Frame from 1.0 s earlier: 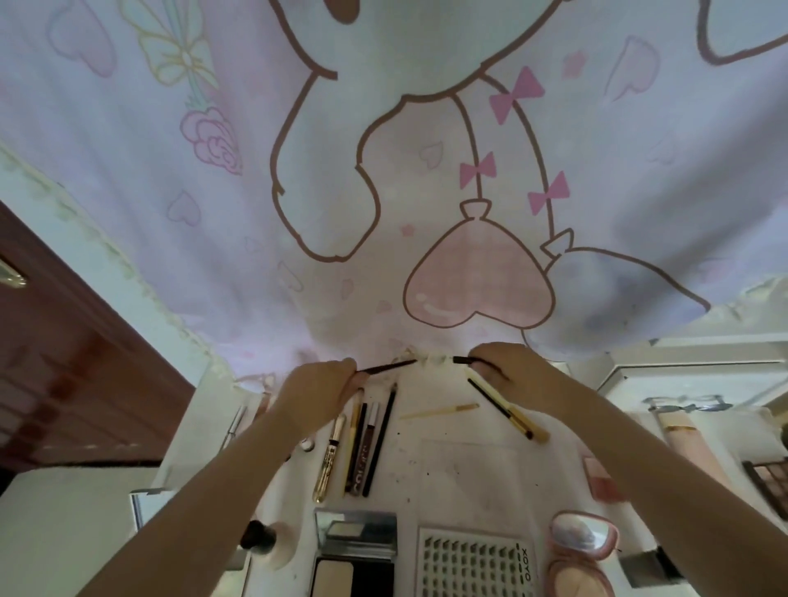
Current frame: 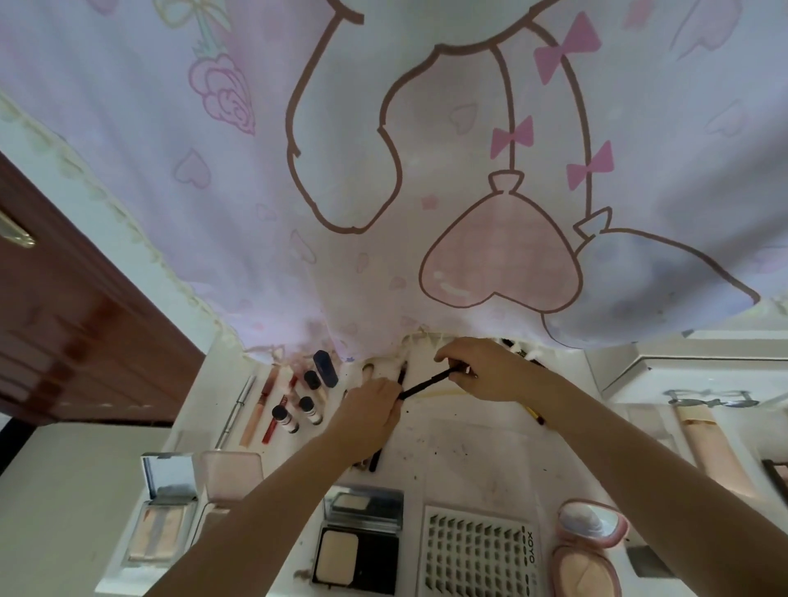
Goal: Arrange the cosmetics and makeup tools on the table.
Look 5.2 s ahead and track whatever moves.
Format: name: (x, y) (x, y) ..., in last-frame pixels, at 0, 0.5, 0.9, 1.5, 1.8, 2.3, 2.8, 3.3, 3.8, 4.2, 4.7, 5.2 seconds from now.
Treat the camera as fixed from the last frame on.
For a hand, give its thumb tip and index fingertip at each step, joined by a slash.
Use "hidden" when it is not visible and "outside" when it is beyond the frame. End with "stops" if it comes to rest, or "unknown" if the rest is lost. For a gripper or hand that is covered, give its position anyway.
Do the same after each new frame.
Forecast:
slim black eyeliner pencil: (428, 383) (412, 396) (402, 405) (391, 425) stops
yellow fluffy makeup brush: (529, 410) (529, 410) (529, 410) (529, 410) (529, 410) (518, 377) (501, 380) (404, 437) stops
thin black makeup brush: (532, 414) (532, 414) (532, 414) (532, 414) (532, 414) (532, 414) (495, 373) (417, 433) stops
thick black eyebrow pencil: (527, 356) (527, 356) (527, 356) (527, 356) (527, 356) (527, 356) (527, 356) (527, 356) (506, 341) (501, 373) (428, 385) (392, 395)
left hand: (402, 390)/(400, 392) (389, 422)/(382, 426) (396, 428)/(386, 429) (375, 430)/(369, 436) (382, 437)/(377, 431) (401, 430)/(407, 416) (382, 479)/(387, 454) (370, 416)/(377, 398) (386, 410)/(391, 390) (415, 447)/(411, 405) (399, 388)/(406, 389) (378, 401)/(372, 406)
right hand: (447, 368)/(432, 355) (475, 386)/(469, 377) (489, 389)/(477, 381) (450, 428)/(430, 417) (472, 426)/(459, 404) (539, 398)/(538, 400) (517, 395)/(518, 389) (467, 436)/(445, 429) (510, 379)/(507, 363) (524, 387)/(523, 386) (455, 376)/(446, 382) (418, 358)/(409, 373)

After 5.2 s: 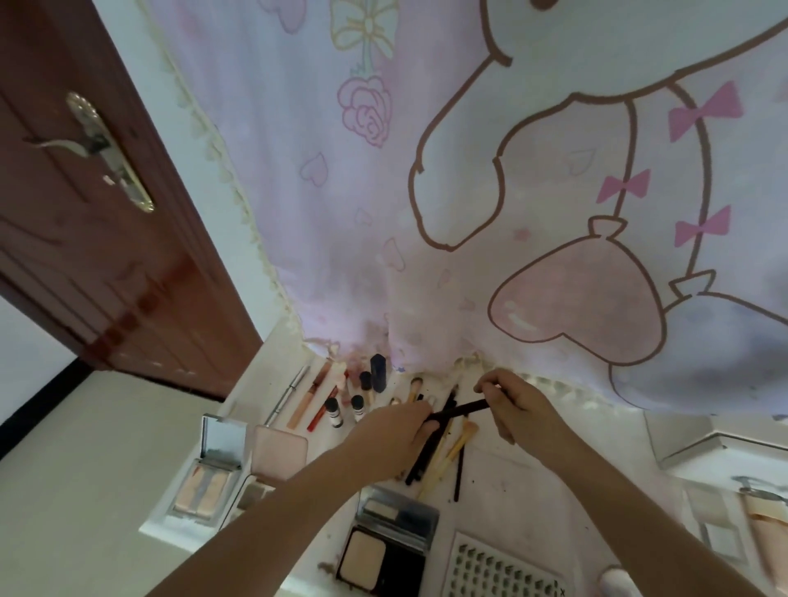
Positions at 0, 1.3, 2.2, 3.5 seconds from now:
yellow fluffy makeup brush: (448, 457) (448, 457) (448, 457) (448, 427)
thick black eyebrow pencil: (458, 411) (460, 382) (426, 424) (429, 426)
left hand: (436, 414)/(427, 419) (427, 402)/(430, 412) (399, 431)/(398, 442) (446, 459)/(437, 449)
right hand: (483, 382)/(474, 393) (503, 366)/(489, 362) (481, 478)/(464, 455) (513, 422)/(501, 413)

